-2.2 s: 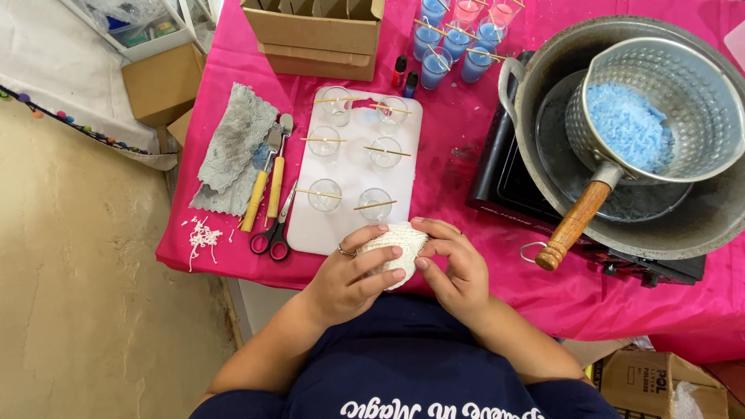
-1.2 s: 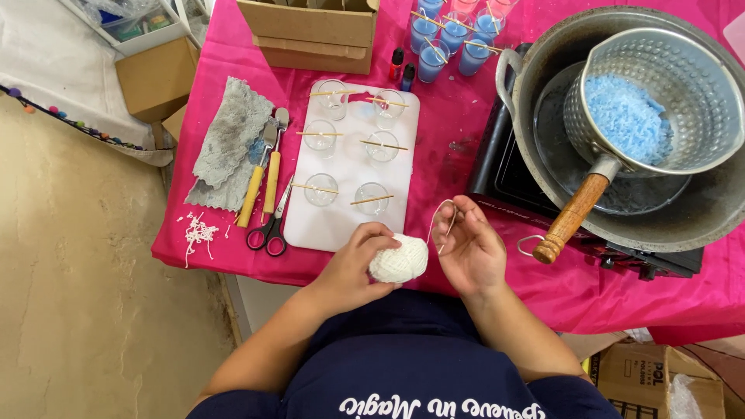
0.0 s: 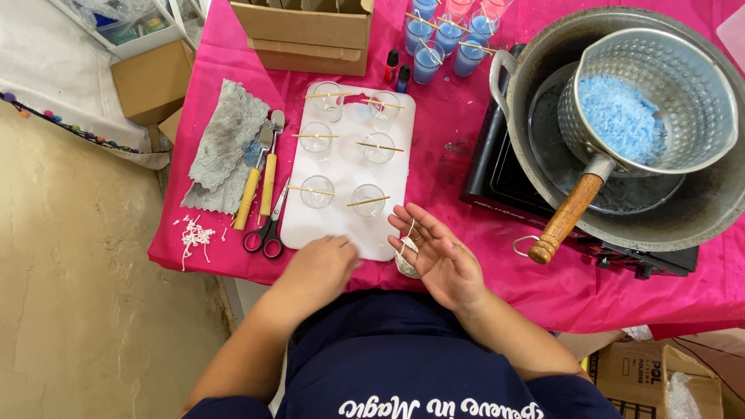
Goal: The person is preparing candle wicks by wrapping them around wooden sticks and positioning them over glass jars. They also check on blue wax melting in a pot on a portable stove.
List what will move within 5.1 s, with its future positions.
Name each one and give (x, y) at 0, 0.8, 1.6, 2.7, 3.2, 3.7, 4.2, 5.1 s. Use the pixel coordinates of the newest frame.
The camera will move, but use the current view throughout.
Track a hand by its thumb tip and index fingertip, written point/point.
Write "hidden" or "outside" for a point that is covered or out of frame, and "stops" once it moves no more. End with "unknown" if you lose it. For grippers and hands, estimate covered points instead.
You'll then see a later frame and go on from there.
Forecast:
thin wooden stick: (368, 201) (368, 201) (368, 201) (398, 229) (395, 228) (396, 226) stops
left hand: (358, 262)/(350, 261) (389, 237)/(390, 231) (384, 232)/(388, 226) (396, 238)/(391, 221) (395, 233)/(393, 224) (390, 230)/(389, 227) (386, 225)/(387, 225) (385, 225)/(396, 223)
right hand: (446, 243)/(409, 207) (437, 248)/(414, 204) (395, 244)/(395, 239) (403, 219)/(418, 190) (392, 236)/(411, 196) (401, 226)/(400, 212) (394, 231)/(390, 225) (391, 232)/(395, 232)

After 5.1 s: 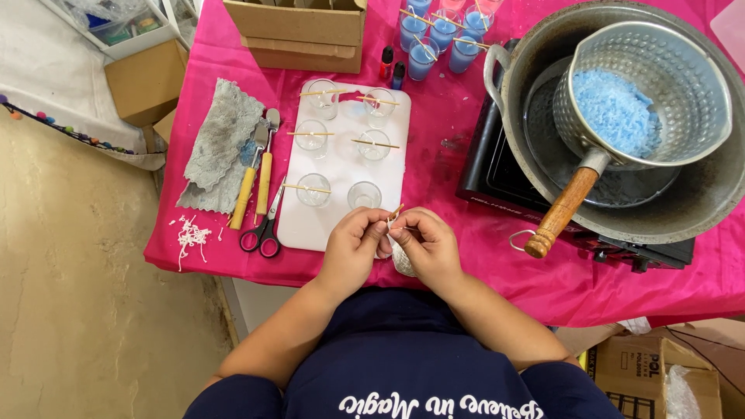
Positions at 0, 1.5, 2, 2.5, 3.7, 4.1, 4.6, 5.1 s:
thin wooden stick: (389, 219) (397, 242) (408, 252) (408, 253) (393, 226) (385, 218) (392, 248) (387, 228)
left hand: (383, 222)/(394, 219) (397, 240)/(395, 235) (404, 253)/(404, 250) (406, 253)/(407, 245) (393, 228)/(391, 225) (380, 217)/(382, 216) (384, 241)/(388, 248) (380, 227)/(382, 228)
right hand: (389, 228)/(393, 228) (391, 227)/(393, 222) (392, 229)/(396, 220) (413, 214)/(414, 208) (400, 231)/(404, 219) (389, 237)/(391, 234) (398, 235)/(398, 236) (387, 241)/(389, 241)

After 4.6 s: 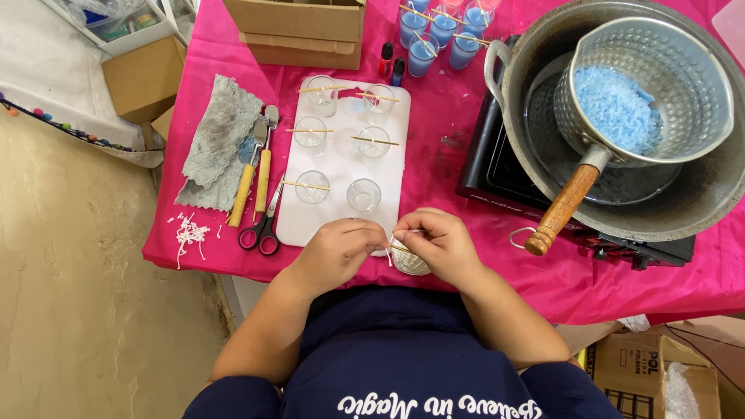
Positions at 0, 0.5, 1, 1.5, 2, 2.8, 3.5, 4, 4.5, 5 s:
thin wooden stick: (391, 246) (385, 226) (388, 228) (391, 252) (388, 224) (387, 230) (382, 236) (383, 238) (379, 232) (382, 232)
left hand: (383, 238)/(387, 245) (379, 225)/(380, 226) (379, 225)/(383, 227) (384, 247)/(385, 253) (380, 226)/(382, 224) (386, 234)/(396, 227) (391, 235)/(389, 230) (388, 236)/(390, 231) (386, 234)/(387, 227) (385, 233)/(383, 226)
right hand: (397, 233)/(397, 234) (386, 239)/(388, 239) (395, 233)/(395, 232) (394, 244)/(393, 242) (389, 237)/(387, 232) (393, 236)/(393, 234) (396, 239)/(394, 229) (418, 227)/(412, 221) (414, 221)/(417, 205) (385, 237)/(389, 232)

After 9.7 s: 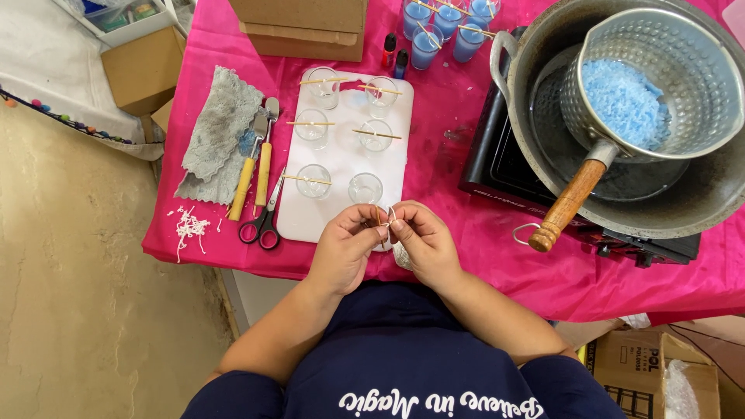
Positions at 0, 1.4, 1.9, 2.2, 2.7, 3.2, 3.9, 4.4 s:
thin wooden stick: (381, 227) (380, 219) (387, 220) (391, 223) (399, 231) (400, 238) (390, 226) (387, 232)
left hand: (389, 231)/(387, 216) (381, 225)/(379, 210) (389, 225)/(387, 211) (391, 224)/(388, 215) (395, 229)/(389, 228) (405, 239)/(397, 234) (384, 217)/(380, 229) (375, 216)/(372, 232)
right hand: (394, 220)/(391, 229) (408, 217)/(406, 204) (393, 222)/(395, 220) (400, 222)/(404, 222) (405, 227)/(408, 227) (400, 232)/(400, 232) (399, 228)/(398, 226) (395, 238)/(396, 234)

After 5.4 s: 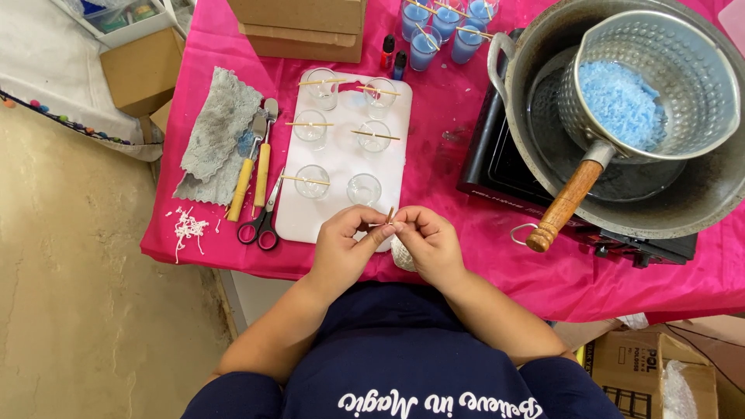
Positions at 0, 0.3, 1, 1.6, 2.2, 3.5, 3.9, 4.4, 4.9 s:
thin wooden stick: (389, 221) (384, 221) (393, 207) (404, 203) (402, 209) (400, 212) (398, 213) (395, 213) (367, 205)
clear shot glass: (363, 190) (363, 190) (363, 190) (367, 192) (379, 213) stops
left hand: (394, 228)/(387, 222) (389, 223)/(384, 226) (349, 199)/(356, 191) (369, 209)/(371, 174) (392, 227)/(399, 203) (394, 232)/(397, 212) (395, 233)/(397, 211) (391, 231)/(394, 211) (374, 227)/(367, 201)
right hand: (392, 222)/(390, 222) (389, 228)/(387, 229) (399, 211)/(397, 208) (411, 204)/(408, 202) (404, 211)/(406, 209) (404, 216)/(407, 211) (404, 212)/(406, 207) (406, 212)/(406, 208) (405, 221)/(406, 215)

